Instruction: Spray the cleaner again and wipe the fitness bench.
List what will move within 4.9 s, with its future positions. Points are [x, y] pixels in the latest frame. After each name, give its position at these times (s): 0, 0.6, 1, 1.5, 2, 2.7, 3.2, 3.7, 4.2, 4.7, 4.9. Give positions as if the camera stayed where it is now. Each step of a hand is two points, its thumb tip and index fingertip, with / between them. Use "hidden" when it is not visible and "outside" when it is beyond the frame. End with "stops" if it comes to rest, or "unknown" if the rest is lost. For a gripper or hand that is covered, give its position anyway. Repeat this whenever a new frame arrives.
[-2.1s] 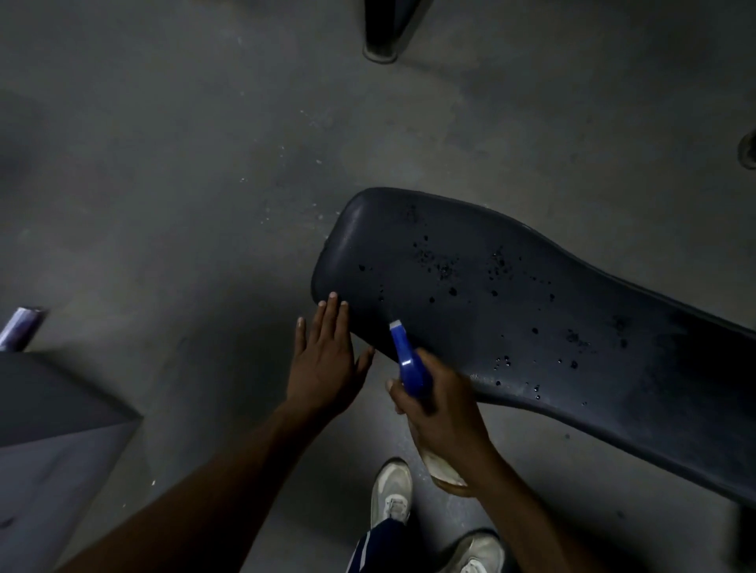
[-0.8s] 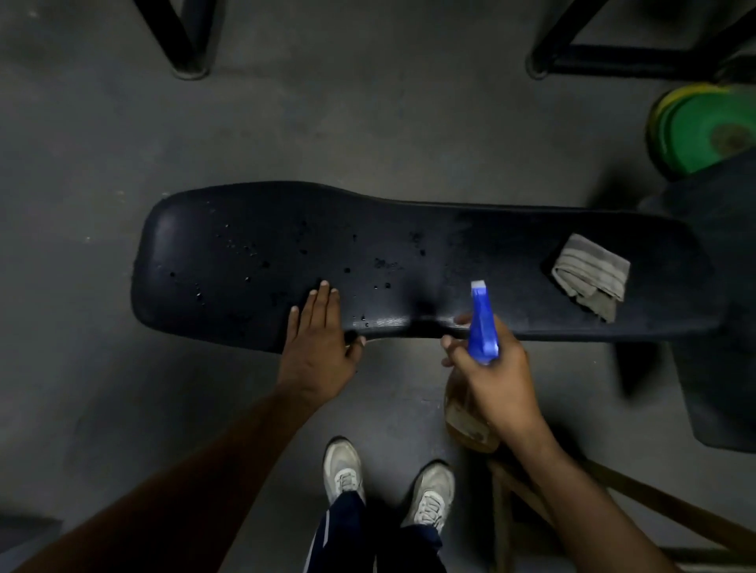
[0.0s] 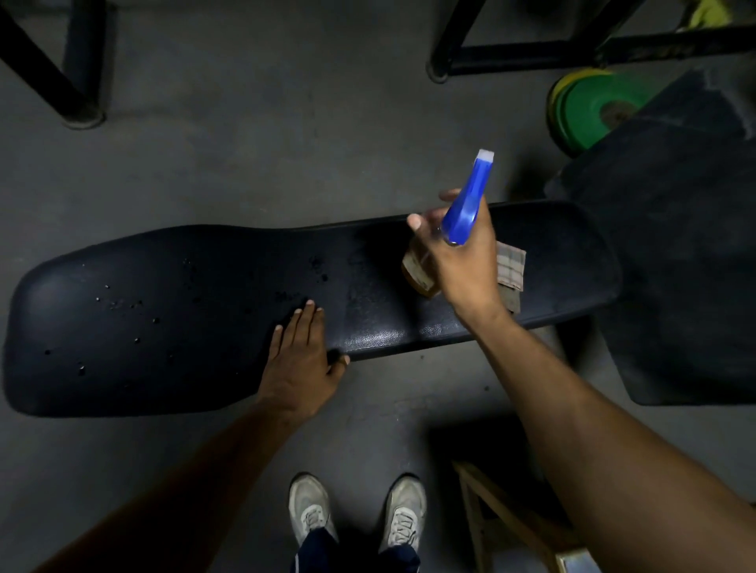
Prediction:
folded gray and pink striped cloth: [506, 272] [506, 272] [506, 272] [490, 291] [376, 342] [336, 333] [299, 317] [301, 254] [360, 235] [344, 261] [290, 248]
left hand: [344, 349]/[315, 304] [350, 352]/[320, 307] [349, 352]/[319, 306] [341, 362]/[305, 319] [294, 378]/[258, 332] [192, 354]/[162, 305] [196, 327]/[169, 282] [211, 302]/[181, 261] [220, 283]/[192, 249] [196, 289]/[170, 251] [164, 298]/[136, 259]
right hand: [411, 219]/[441, 201] [424, 256]/[464, 208] [468, 302]/[497, 252] [484, 320]/[472, 287] [369, 377]/[355, 336] [292, 360]/[298, 321] [261, 338]/[261, 309] [265, 272]/[269, 250] [323, 237]/[330, 220] [303, 280]/[309, 251] [237, 258]/[250, 235]

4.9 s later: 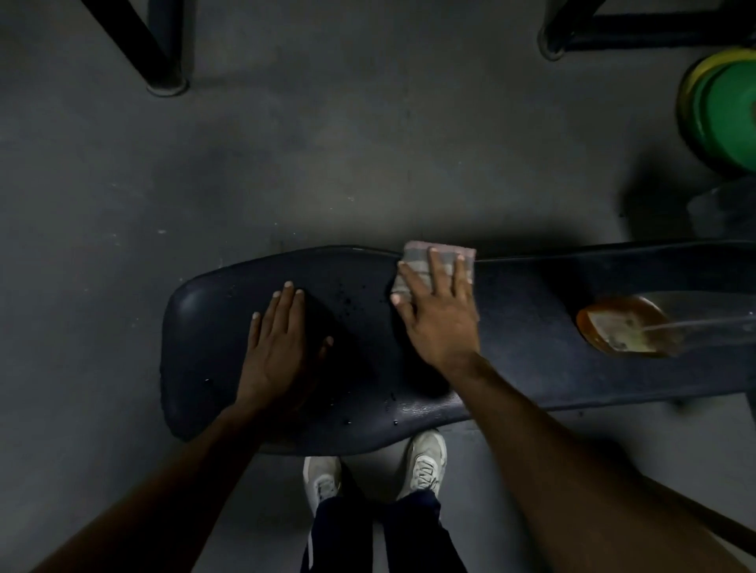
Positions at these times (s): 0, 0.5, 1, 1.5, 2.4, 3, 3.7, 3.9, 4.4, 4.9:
folded gray and pink striped cloth: [436, 276] [417, 297] [285, 301] [261, 269] [190, 325] [180, 304] [189, 377] [217, 416] [221, 397] [354, 390]
left hand: [327, 337]/[295, 290] [256, 330]/[222, 284] [216, 349]/[183, 306] [183, 359]/[151, 322] [118, 361]/[167, 368] [109, 370]/[162, 372] [102, 385]/[164, 388] [108, 389]/[162, 395] [143, 401]/[184, 404] [186, 404]/[159, 386]
right hand: [399, 295]/[405, 265] [388, 322]/[392, 297] [264, 336]/[263, 303] [226, 290]/[236, 260] [175, 371]/[168, 336] [153, 339]/[154, 308] [169, 427]/[159, 384] [217, 474]/[186, 436] [197, 444]/[189, 399] [326, 422]/[332, 380]

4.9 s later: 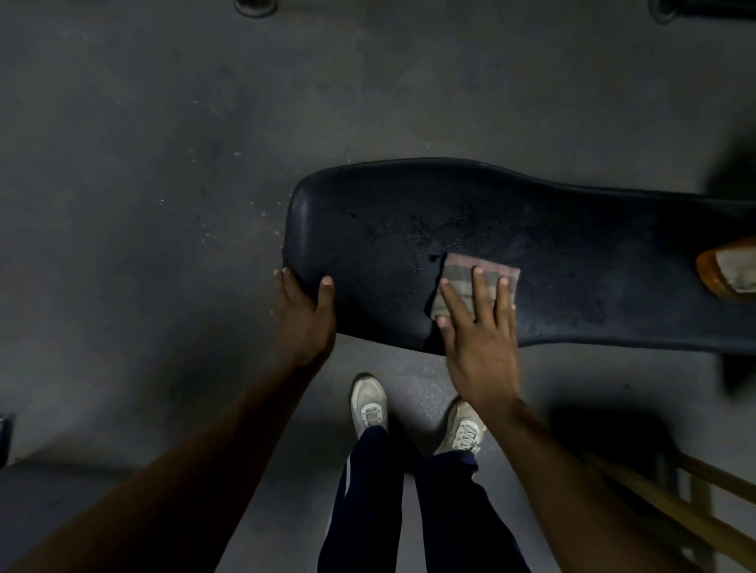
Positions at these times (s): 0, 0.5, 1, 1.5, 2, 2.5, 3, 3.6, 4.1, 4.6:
folded gray and pink striped cloth: [476, 291] [496, 329] [452, 277] [536, 234] [395, 285] [341, 202] [295, 236] [402, 227] [606, 269] [634, 271]
left hand: [327, 274]/[289, 262] [343, 272]/[296, 256] [398, 259]/[355, 233] [399, 252]/[360, 229] [358, 236]/[340, 228] [275, 249]/[264, 242] [218, 251]/[236, 251] [359, 214]/[340, 196] [471, 254]/[447, 217] [525, 284]/[501, 240]
right hand: [444, 317]/[450, 282] [471, 365]/[468, 324] [431, 315]/[424, 279] [499, 246]/[502, 219] [363, 333]/[362, 281] [318, 230]/[309, 201] [276, 282]/[267, 257] [385, 263]/[378, 231] [567, 284]/[572, 260] [599, 282]/[601, 259]

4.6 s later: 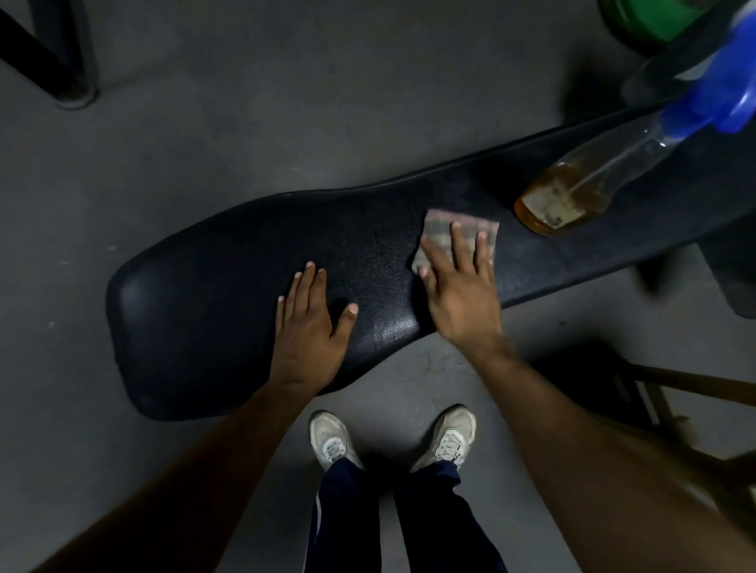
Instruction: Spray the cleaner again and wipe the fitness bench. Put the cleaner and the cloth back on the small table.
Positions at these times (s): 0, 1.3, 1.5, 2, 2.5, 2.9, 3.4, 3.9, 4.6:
clear spray bottle with blue nozzle: [632, 151] [632, 151] [632, 151] [575, 166] [566, 179] [561, 176] [699, 315] outside outside
folded gray and pink striped cloth: [456, 246] [574, 303] [606, 317] [602, 316] [595, 323] [617, 353] outside outside outside
left hand: [350, 303]/[317, 267] [583, 223]/[531, 161] [645, 176]/[578, 110] [678, 170]/[645, 137] [636, 197]/[630, 163] [630, 215]/[629, 179] outside outside outside
right hand: [427, 269]/[428, 243] [590, 339]/[572, 292] [623, 337]/[614, 296] [623, 334]/[621, 298] [646, 330]/[615, 308] [635, 362]/[641, 337] outside outside outside

